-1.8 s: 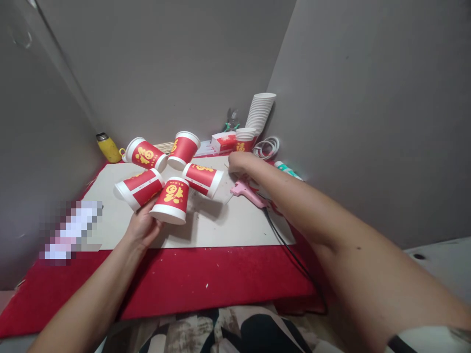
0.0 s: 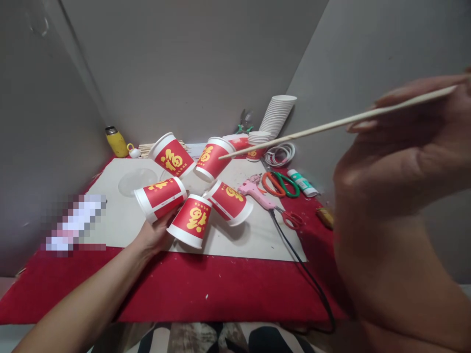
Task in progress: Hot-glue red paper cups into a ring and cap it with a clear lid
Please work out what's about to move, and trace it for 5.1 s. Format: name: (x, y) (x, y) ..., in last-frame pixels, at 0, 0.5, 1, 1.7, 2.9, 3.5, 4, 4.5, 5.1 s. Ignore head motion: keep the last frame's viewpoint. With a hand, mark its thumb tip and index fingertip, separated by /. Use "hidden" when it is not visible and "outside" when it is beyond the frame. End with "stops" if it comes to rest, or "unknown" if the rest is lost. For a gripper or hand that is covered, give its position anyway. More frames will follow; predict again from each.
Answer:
ring of red paper cups: (194, 186) (197, 189) (197, 192) (200, 195) (200, 196) (197, 195) (200, 197) stops
wooden skewer: (295, 122) (302, 131) (322, 159) (255, 169) (280, 168) (327, 140) (233, 166) (243, 169) (251, 164)
left hand: (179, 203)/(179, 194) (180, 206)/(179, 198) (187, 206)/(180, 191) (189, 208)/(183, 193) (189, 208)/(186, 199) (182, 205)/(184, 201) (185, 210)/(189, 207) (186, 208)/(187, 199) (188, 209)/(188, 198)

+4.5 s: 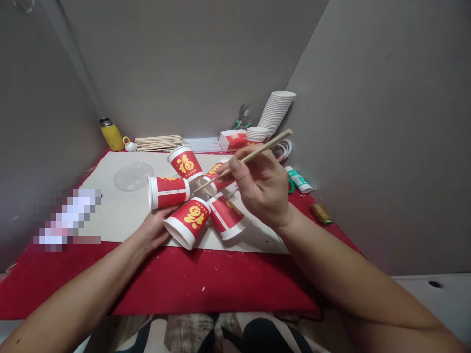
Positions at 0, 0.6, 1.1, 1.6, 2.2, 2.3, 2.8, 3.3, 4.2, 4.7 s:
wooden skewer: (243, 162) (251, 156) (252, 156) (247, 157) (243, 161) (241, 162) (242, 160) (254, 158) (250, 158) (241, 164)
right hand: (230, 163)/(231, 163) (241, 151)/(242, 159) (241, 150)/(245, 161) (241, 144)/(244, 158) (237, 150)/(242, 162) (233, 155)/(238, 164) (222, 163)/(228, 168) (219, 172)/(221, 182) (217, 170)/(221, 179) (212, 180)/(213, 188)

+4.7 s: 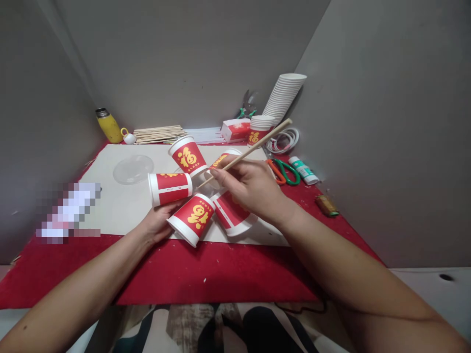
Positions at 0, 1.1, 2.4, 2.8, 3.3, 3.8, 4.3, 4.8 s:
ring of red paper cups: (202, 185) (205, 188) (200, 200) stops
wooden skewer: (244, 154) (232, 161) (229, 163) (227, 163) (232, 162) (230, 163) (218, 156) (200, 156)
left hand: (189, 198)/(189, 193) (190, 199)/(190, 195) (148, 200)/(147, 194) (191, 181)/(195, 178) (219, 185)/(221, 190) (223, 185)/(215, 190) (215, 177)/(215, 183) (205, 176)/(205, 175)
right hand: (213, 172)/(214, 180) (208, 178)/(209, 181) (221, 158)/(225, 170) (217, 169)/(214, 176) (223, 168)/(221, 172) (238, 218)/(223, 212) (231, 222)/(219, 215) (233, 218)/(217, 211)

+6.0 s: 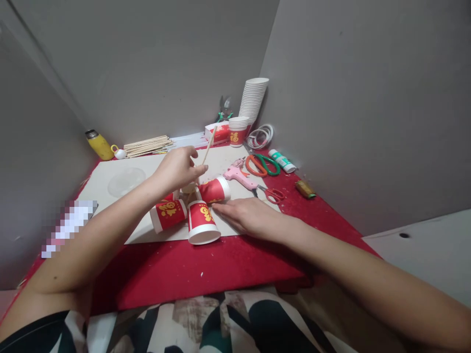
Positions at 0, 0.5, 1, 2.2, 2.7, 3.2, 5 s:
wooden skewer: (204, 161) (196, 147) (177, 162) (242, 191) (270, 134) (257, 141) (229, 169)
left hand: (205, 168)/(199, 161) (196, 157)/(195, 162) (181, 173)/(182, 174) (212, 252)/(232, 247) (234, 315)/(242, 309) (230, 301)/(239, 301) (120, 194)/(126, 174)
right hand: (222, 215)/(212, 209) (219, 215)/(206, 211) (219, 216)/(208, 211) (229, 189)/(224, 188) (247, 154)/(251, 161) (238, 167)/(242, 172) (225, 195)/(227, 199)

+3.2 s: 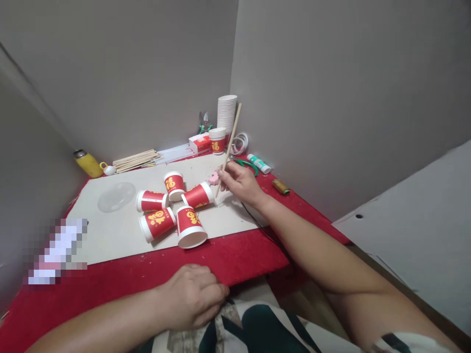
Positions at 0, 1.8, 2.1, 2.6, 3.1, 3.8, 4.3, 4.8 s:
wooden skewer: (229, 150) (210, 176) (210, 175) (207, 180) (210, 181) stops
pair of wooden skewers: hidden hidden hidden hidden hidden (136, 152) (135, 146) (152, 154)
left hand: (220, 299)/(229, 298) (109, 206)/(113, 187) (116, 198)/(99, 187) (119, 198)/(109, 196) (143, 173)/(140, 168) (139, 159)/(135, 155) (139, 145)/(139, 144) (163, 161)/(161, 159)
right hand: (215, 173)/(221, 177) (208, 199)/(211, 203) stops

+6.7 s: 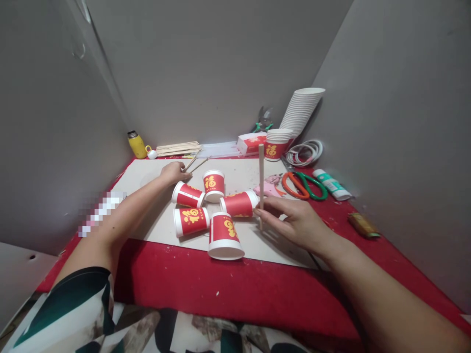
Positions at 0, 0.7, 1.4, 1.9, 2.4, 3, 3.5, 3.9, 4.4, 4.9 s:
wooden skewer: (261, 186) (262, 186) (260, 187) (256, 194) (257, 194) (267, 185) (274, 178) (274, 179) (272, 180) (278, 177)
clear plastic lid: hidden hidden (149, 182) (156, 184) (151, 177) (183, 171) (213, 200) (215, 200) (215, 199) (188, 180)
left hand: (191, 175)/(185, 171) (187, 176)/(182, 174) (160, 170)/(157, 164) (150, 174)/(145, 170) (145, 169)/(141, 167) (162, 183)/(169, 179) (212, 230)/(212, 217) (212, 226)/(214, 218) (211, 223)/(214, 217) (163, 185)/(162, 174)
right hand: (259, 210)/(261, 217) (259, 210)/(260, 216) (258, 212)/(261, 220) (256, 218)/(256, 223) (259, 218)/(264, 226) (262, 212)/(263, 217) (267, 208)/(268, 214) (266, 209)/(268, 215) (265, 209)/(265, 214) (268, 206)/(259, 192)

